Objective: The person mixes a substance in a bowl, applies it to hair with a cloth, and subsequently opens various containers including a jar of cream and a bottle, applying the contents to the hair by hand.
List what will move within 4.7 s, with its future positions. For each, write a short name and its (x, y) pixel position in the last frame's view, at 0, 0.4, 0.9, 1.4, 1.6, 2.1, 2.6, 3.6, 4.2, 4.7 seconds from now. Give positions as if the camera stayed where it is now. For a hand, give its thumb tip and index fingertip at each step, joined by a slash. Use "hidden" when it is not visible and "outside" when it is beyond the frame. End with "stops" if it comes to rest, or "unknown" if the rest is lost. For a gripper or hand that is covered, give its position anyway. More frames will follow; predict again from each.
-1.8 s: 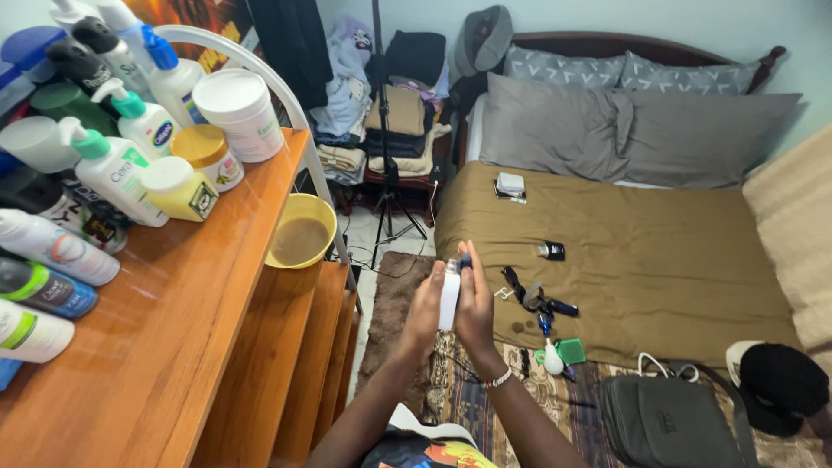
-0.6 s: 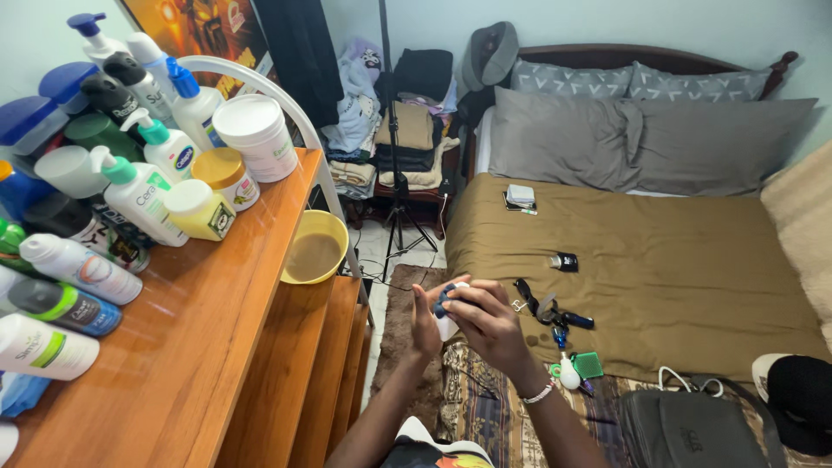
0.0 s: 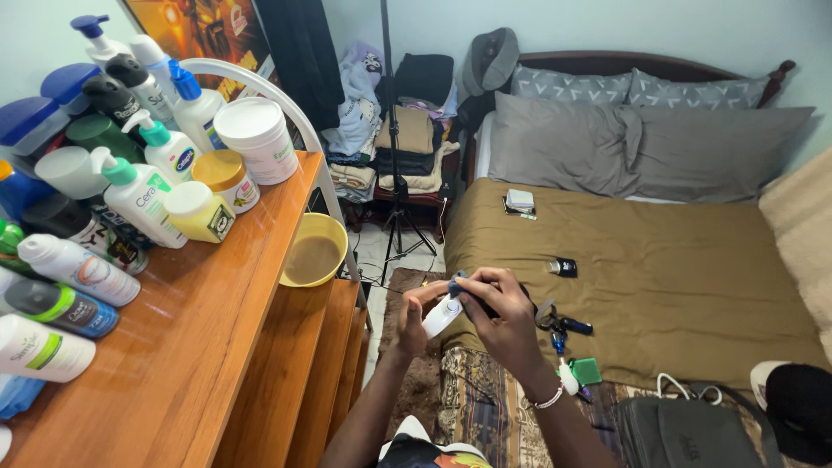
white square perfume bottle: (441, 316) (437, 291) (416, 296) (434, 299) (432, 295) (403, 314) (365, 328) (349, 410) (364, 388) (333, 340)
dark blue-grey cloth: (456, 286) (433, 320) (469, 294) (464, 271) (491, 262) (415, 281) (358, 348) (400, 387) (344, 349) (309, 379)
left hand: (409, 302)/(458, 286) (407, 285)/(438, 262) (360, 280)/(425, 259) (405, 271)/(446, 264) (395, 270)/(441, 261) (381, 289)/(413, 276) (333, 320)/(381, 298) (330, 402)/(353, 362) (323, 368)/(380, 356) (294, 349)/(346, 327)
right hand: (461, 298)/(460, 278) (444, 328)/(439, 309) (466, 302)/(468, 289) (453, 261)/(458, 259) (498, 240)/(499, 239) (407, 280)/(409, 260) (364, 361)/(361, 321) (378, 397)/(380, 367) (349, 358)/(346, 333) (339, 371)/(325, 341)

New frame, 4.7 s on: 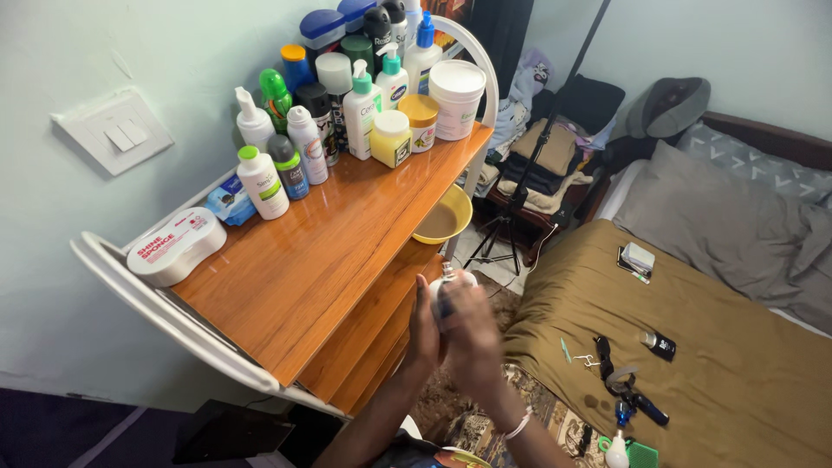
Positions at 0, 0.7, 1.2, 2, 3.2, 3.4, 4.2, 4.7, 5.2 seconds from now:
white square perfume bottle: (446, 292) (457, 257) (383, 171) (348, 151) stops
dark blue-grey cloth: (445, 304) (489, 272) (466, 223) (451, 234) (454, 230) (452, 228) (454, 234) (457, 244) (487, 342)
left hand: (415, 283)/(458, 287) (456, 260)/(435, 248) (376, 183)/(358, 162) (342, 162)/(325, 165) (349, 162)/(329, 172) (349, 162)/(331, 171) (350, 160)/(333, 167) (414, 192)/(400, 206) (511, 306)/(508, 299)
right hand: (471, 309)/(468, 281) (470, 267)/(466, 261) (459, 218)/(450, 205) (443, 234)/(434, 226) (445, 229)/(437, 223) (444, 230)/(437, 222) (446, 234)/(438, 227) (450, 246)/(444, 238) (493, 324)/(479, 313)

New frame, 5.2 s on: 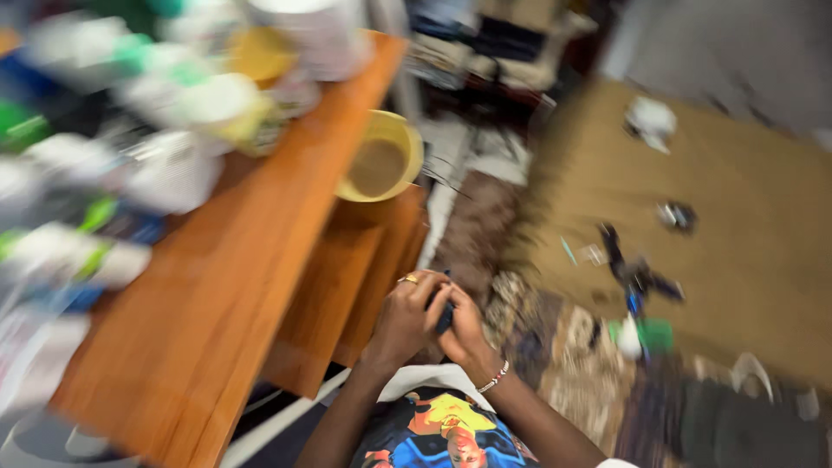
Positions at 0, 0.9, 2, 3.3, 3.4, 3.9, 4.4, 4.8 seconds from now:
dark blue-grey cloth: (443, 309) (602, 322) (664, 257) (510, 291) (468, 295) (465, 242) (448, 218) (453, 240)
dark blue perfume bottle with silver cap: (676, 216) (676, 216) (643, 232) (487, 268) (481, 260) (480, 221) (473, 227) (466, 232)
left hand: (448, 295)/(445, 284) (596, 304)/(592, 300) (633, 220)/(635, 229) (468, 239)/(499, 249) (459, 229)/(501, 247) (454, 195)/(508, 203) (423, 193)/(483, 186) (432, 188)/(481, 197)
right hand: (448, 288)/(431, 278) (630, 325)/(616, 306) (661, 256)/(671, 250) (490, 283)/(511, 272) (460, 297)/(485, 267) (470, 257)/(485, 216) (452, 232)/(459, 198) (494, 283)/(483, 264)

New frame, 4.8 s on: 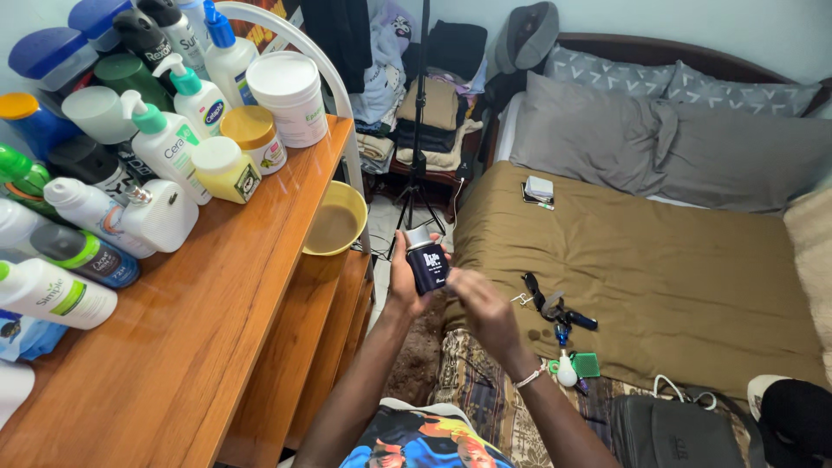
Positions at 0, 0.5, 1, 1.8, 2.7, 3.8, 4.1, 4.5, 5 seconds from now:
dark blue-grey cloth: (420, 265) (429, 287) (442, 256) (437, 291) (451, 243) (446, 290) (442, 252) (428, 253) (453, 247)
dark blue perfume bottle with silver cap: (428, 263) (424, 256) (434, 241) (436, 264) (448, 296) (431, 302) (425, 262) (411, 263) (423, 280)
left hand: (394, 233)/(434, 236) (391, 223)/(427, 224) (417, 232)/(447, 239) (415, 249)/(444, 252) (422, 264)/(447, 266) (409, 258)/(415, 271) (405, 258)/(436, 253) (377, 262)/(432, 248) (396, 253)/(425, 257)
right hand: (459, 295)/(448, 278) (434, 296)/(431, 282) (439, 275)/(446, 239) (437, 298)/(443, 291) (467, 237)/(463, 214) (450, 274)/(430, 264) (444, 253)/(445, 236) (408, 284)/(402, 254) (444, 235)/(446, 224)

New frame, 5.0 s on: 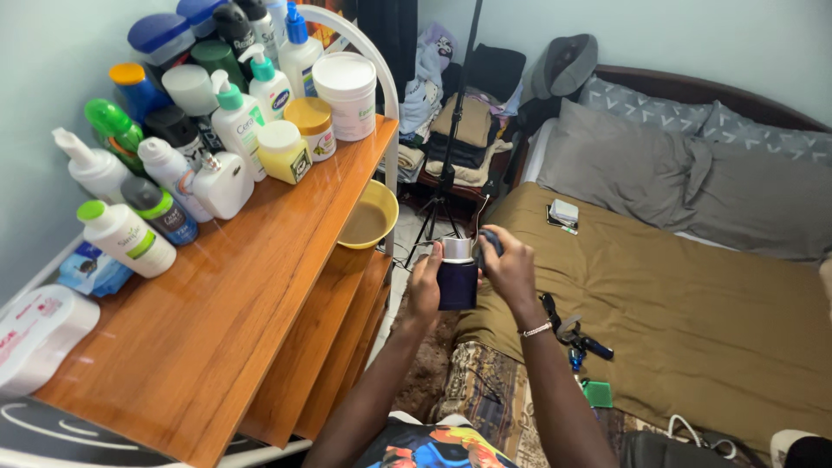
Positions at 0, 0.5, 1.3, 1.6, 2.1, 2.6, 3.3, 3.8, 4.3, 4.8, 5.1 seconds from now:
dark blue-grey cloth: (487, 247) (466, 261) (472, 293) (439, 289) (430, 277) (379, 272) (385, 219) (437, 250) (356, 332) (391, 304) (342, 335)
dark blue perfume bottle with silver cap: (456, 277) (452, 279) (454, 277) (413, 260) (381, 266) (363, 253) (389, 254) (432, 279) (364, 302) (410, 349) (357, 307)
left hand: (432, 249)/(458, 258) (419, 255)/(454, 259) (449, 285)/(438, 238) (436, 261)/(405, 241) (353, 258)/(370, 234) (334, 259)/(350, 236) (354, 240)/(381, 208) (463, 288)/(450, 279) (319, 316)/(364, 283) (393, 323)/(412, 312) (320, 324)/(362, 292)
right hand: (480, 235)/(482, 226) (473, 241)/(476, 227) (468, 263)/(444, 275) (446, 270)/(430, 277) (409, 280)/(408, 271) (380, 308)/(366, 272) (397, 219)/(385, 180) (419, 253)/(409, 252) (367, 349)/(356, 323) (365, 311)/(367, 307) (354, 356)/(342, 325)

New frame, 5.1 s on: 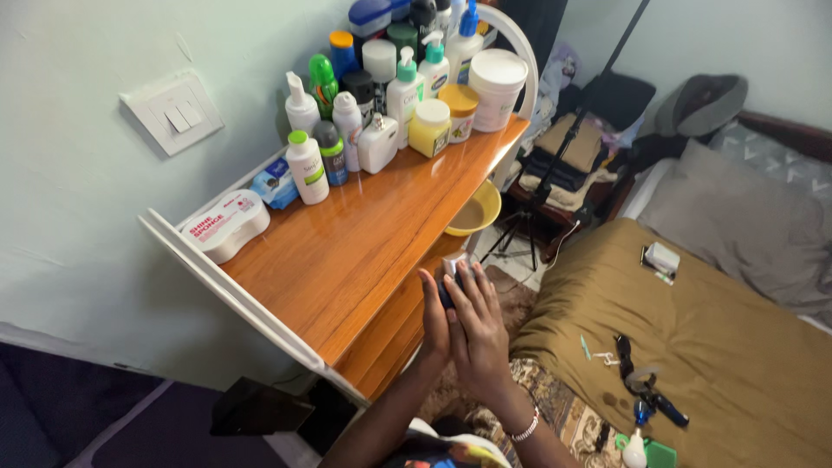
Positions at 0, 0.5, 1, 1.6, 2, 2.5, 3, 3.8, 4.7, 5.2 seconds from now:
dark blue-grey cloth: (450, 291) (514, 302) (502, 265) (487, 221) (486, 207) (492, 210) (493, 218) (487, 222) (495, 272) (501, 350)
dark blue perfume bottle with silver cap: (454, 278) (461, 285) (479, 278) (425, 176) (402, 162) (387, 154) (389, 152) (396, 149) stops
left hand: (419, 282)/(460, 267) (430, 255)/(459, 243) (469, 269)/(479, 248) (447, 182)/(424, 153) (426, 152)/(396, 136) (404, 158)/(384, 170) (406, 156)/(388, 166) (414, 152)/(393, 164) (513, 256)/(502, 248) (493, 347)/(490, 329)
right hand: (456, 313)/(451, 282) (509, 293)/(509, 270) (511, 262)/(490, 257) (485, 210)/(476, 197) (483, 200)/(471, 189) (486, 203)/(474, 196) (487, 213)/(475, 205) (480, 218)/(469, 211) (491, 267)/(480, 260) (485, 356)/(483, 329)

